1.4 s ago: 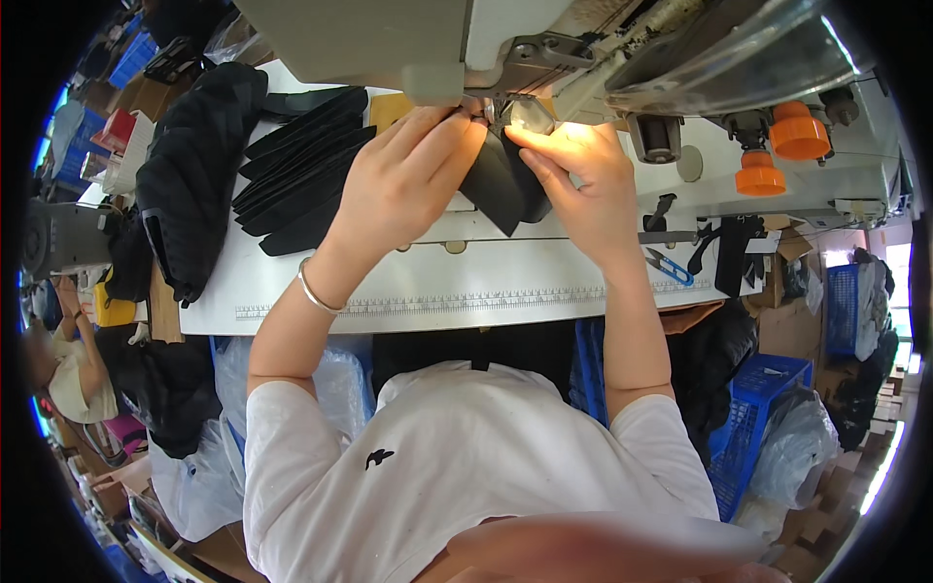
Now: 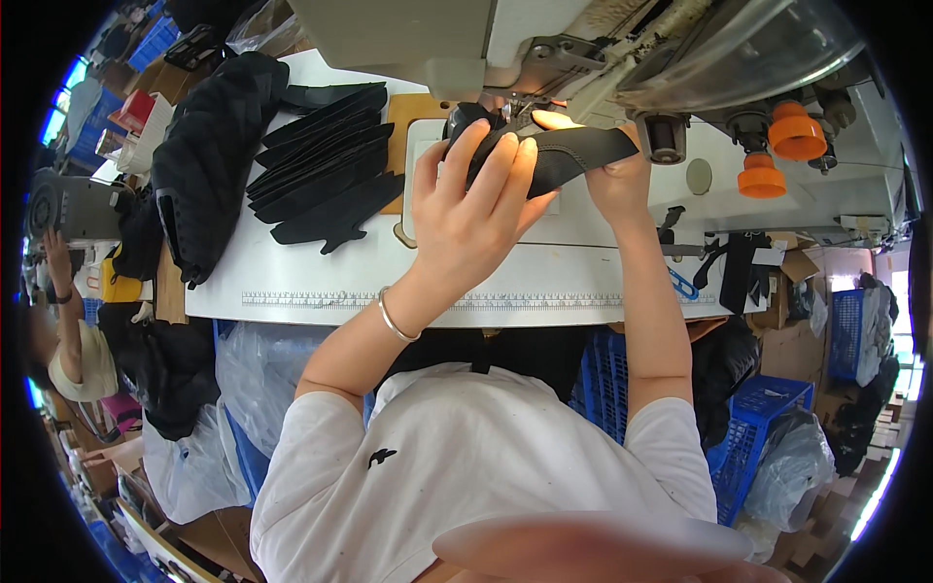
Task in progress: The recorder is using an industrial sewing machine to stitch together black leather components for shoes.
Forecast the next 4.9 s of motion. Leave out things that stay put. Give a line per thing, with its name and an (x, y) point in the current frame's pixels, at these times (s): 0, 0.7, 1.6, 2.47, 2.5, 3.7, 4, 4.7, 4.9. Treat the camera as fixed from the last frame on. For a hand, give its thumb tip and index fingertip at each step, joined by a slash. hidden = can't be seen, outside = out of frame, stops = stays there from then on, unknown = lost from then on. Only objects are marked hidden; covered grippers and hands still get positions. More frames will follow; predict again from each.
black leather shoe upper piece: (557, 154) (560, 151) (567, 148) (565, 154) (565, 156) (534, 170) (534, 190) (520, 186) (523, 185)
right hand: (573, 140)/(553, 120) (567, 143)/(568, 119) (588, 142)/(588, 121) (585, 170)/(588, 147) (584, 171)/(586, 147) (548, 206)/(538, 155) (548, 195)/(537, 154) (529, 225)/(529, 188) (528, 233)/(527, 206)

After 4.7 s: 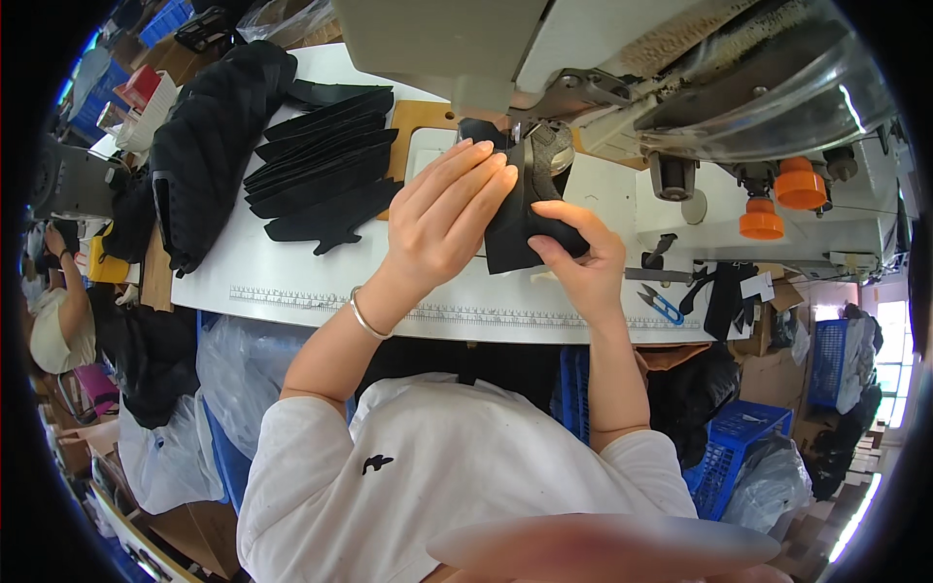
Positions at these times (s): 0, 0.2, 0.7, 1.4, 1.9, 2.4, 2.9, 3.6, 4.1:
black leather shoe upper piece: (522, 204) (524, 203) (526, 201) (523, 206) (525, 204) (527, 199) (535, 179) (533, 162) (539, 152)
left hand: (491, 189)/(504, 166) (490, 183)/(492, 169) (487, 182)/(489, 166) (479, 175)/(492, 155) (476, 180)/(495, 160) (472, 174)/(483, 155) (471, 163)/(486, 144) (466, 164)/(493, 136) (474, 176)/(500, 153)
right hand: (526, 243)/(530, 207) (525, 251)/(526, 224) (531, 239)/(529, 217) (540, 218)/(534, 206) (543, 207)/(535, 200) (546, 189)/(537, 180) (530, 204)/(556, 165) (538, 215)/(533, 162) (573, 195)/(541, 152)

